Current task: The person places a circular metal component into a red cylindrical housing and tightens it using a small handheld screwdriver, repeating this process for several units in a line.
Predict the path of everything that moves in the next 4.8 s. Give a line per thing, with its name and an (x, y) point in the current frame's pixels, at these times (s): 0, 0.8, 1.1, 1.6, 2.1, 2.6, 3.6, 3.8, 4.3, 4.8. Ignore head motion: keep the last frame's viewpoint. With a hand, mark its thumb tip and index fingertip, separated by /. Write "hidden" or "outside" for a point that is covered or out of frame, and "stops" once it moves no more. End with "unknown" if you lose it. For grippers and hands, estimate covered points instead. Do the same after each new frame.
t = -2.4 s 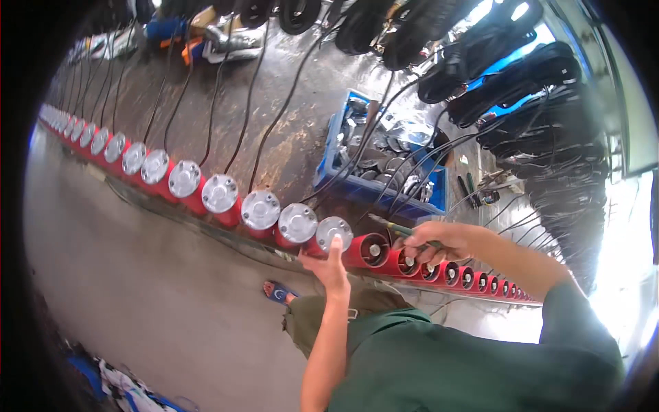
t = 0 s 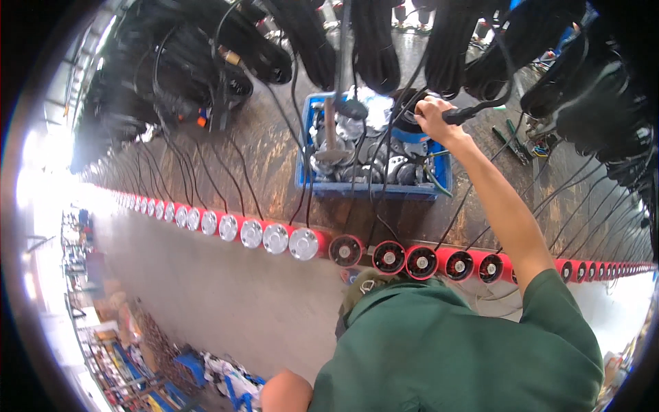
round silver metal end cap: hidden hidden (337, 190) (329, 187) (365, 214) (357, 218) (311, 241) (302, 256) (290, 272) (295, 272)
right hand: (416, 115)/(419, 111) (442, 125)/(439, 128) (437, 158)/(435, 162) (442, 178)/(446, 175) (376, 199)/(375, 187) (373, 197)/(380, 188) (427, 120)/(427, 117) (432, 120)/(431, 117) (435, 128)/(436, 113) (430, 119)/(432, 115)

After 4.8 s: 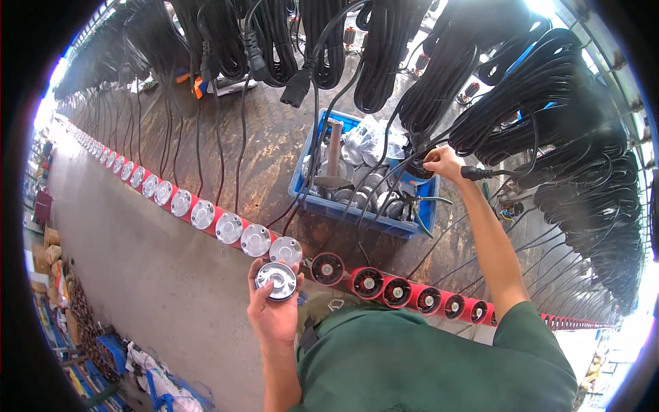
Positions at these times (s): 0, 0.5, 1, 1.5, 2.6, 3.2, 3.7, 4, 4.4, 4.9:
round silver metal end cap: (276, 280) (270, 287) (268, 292) (282, 297) (314, 299) (333, 272) stops
left hand: (269, 285)/(256, 259) (262, 289)/(252, 266) (258, 294)/(251, 273) (274, 298)/(267, 277) (298, 300)/(304, 284) (349, 288)/(307, 264) (346, 285)/(308, 261) (346, 284)/(309, 262) (346, 284)/(312, 262) (344, 286)/(315, 266)
right hand: (424, 165)/(426, 162) (426, 162)/(428, 164) (389, 221)/(388, 222) (333, 276)/(326, 264) (340, 309)/(331, 298) (347, 268)/(346, 260) (344, 267)/(343, 258) (345, 255)/(346, 252) (351, 261)/(347, 254) (349, 268)/(343, 260)

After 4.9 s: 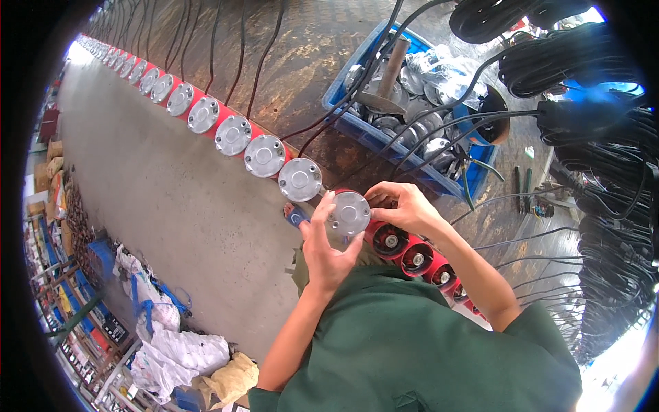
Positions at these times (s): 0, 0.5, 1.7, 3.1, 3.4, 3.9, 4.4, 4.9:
green-handled pliers: (470, 170) (470, 170) (470, 170) (470, 170) (473, 185) (391, 208) (393, 231) (395, 201)
round silver metal end cap: (348, 213) (348, 213) (352, 207) (357, 205) (359, 202) (368, 207) stops
left hand: (360, 234)/(333, 203) (358, 233)/(336, 206) (357, 231)/(327, 203) (361, 224)/(330, 196) (372, 214)/(346, 182) (379, 220)/(349, 186) (383, 220)/(354, 188) (385, 221)/(357, 187)

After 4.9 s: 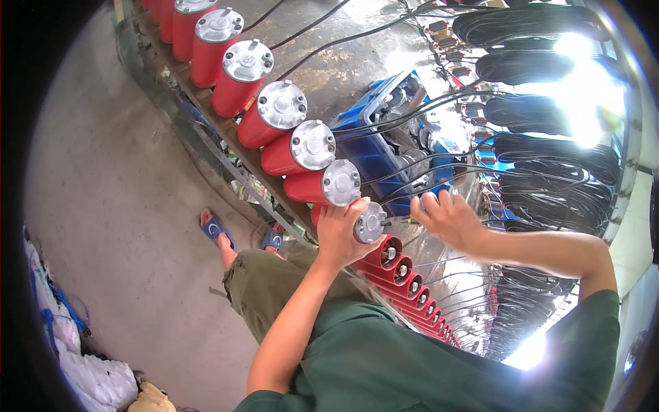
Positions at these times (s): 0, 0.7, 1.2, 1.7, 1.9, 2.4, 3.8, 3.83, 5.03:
green-handled pliers: (410, 218) (410, 216) (414, 244) (393, 212) (386, 209) (422, 257) (460, 207) stops
left hand: (379, 236)/(367, 202) (379, 236)/(367, 202) (378, 235)/(367, 200) (378, 237)/(367, 202) (379, 237)/(367, 202) (379, 236)/(365, 201) (379, 87)/(371, 79) (383, 88)/(376, 81) (411, 138)/(420, 131)
right hand: (430, 242)/(420, 221) (436, 231)/(426, 214) (428, 258)/(424, 240) (428, 219)/(406, 198) (420, 205)/(403, 193) (421, 303)/(410, 275) (442, 168)/(441, 165) (439, 165)/(438, 163) (468, 215)/(467, 209)

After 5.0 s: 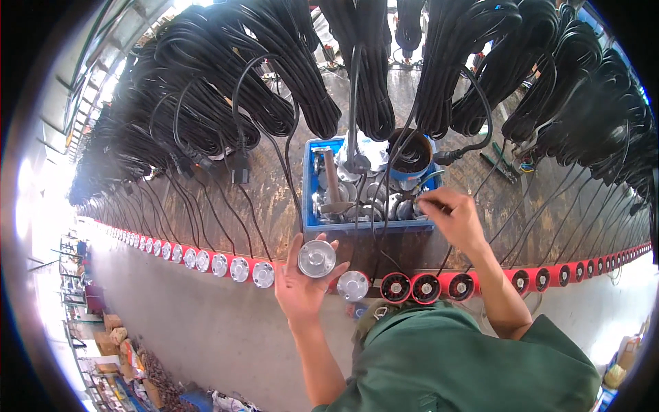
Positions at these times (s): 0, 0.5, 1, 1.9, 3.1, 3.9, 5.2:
round silver metal end cap: (316, 259) (356, 268) (346, 265) (352, 253) (336, 272) (317, 313) hidden
left hand: (284, 258)/(298, 233) (352, 280)/(350, 238) (351, 291)/(326, 242) (356, 265)/(342, 229) (342, 293)/(307, 252) (302, 325)/(294, 296) (403, 296)/(383, 287)
right hand: (423, 207)/(422, 200) (357, 249)/(355, 242) (365, 252)/(368, 238) (364, 239)/(359, 227) (388, 191)/(388, 187) (422, 178)/(424, 181) (413, 265)/(413, 256)

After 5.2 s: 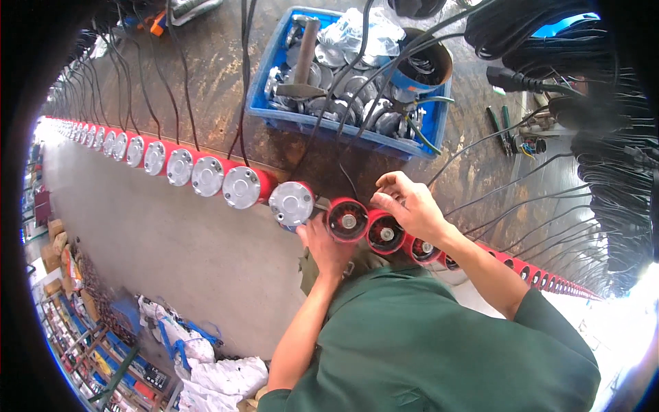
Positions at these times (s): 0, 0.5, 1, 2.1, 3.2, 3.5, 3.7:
round silver metal end cap: hidden hidden hidden (304, 269) (331, 265) (355, 214) (343, 219)
red cylindrical housing: (347, 219) (344, 215) (342, 212) (338, 217) (330, 218) stops
left hand: (349, 228)/(328, 211) (356, 218)/(324, 205) (352, 216)/(322, 199) (293, 251)/(296, 239) (305, 253)/(322, 244) (355, 252)/(313, 222) (365, 245)/(312, 209)
right hand: (377, 197)/(379, 185) (364, 219)/(369, 206) (370, 211)/(373, 190) (347, 228)/(342, 211) (350, 283)/(346, 270) (370, 210)/(368, 199) (359, 214)/(356, 202)

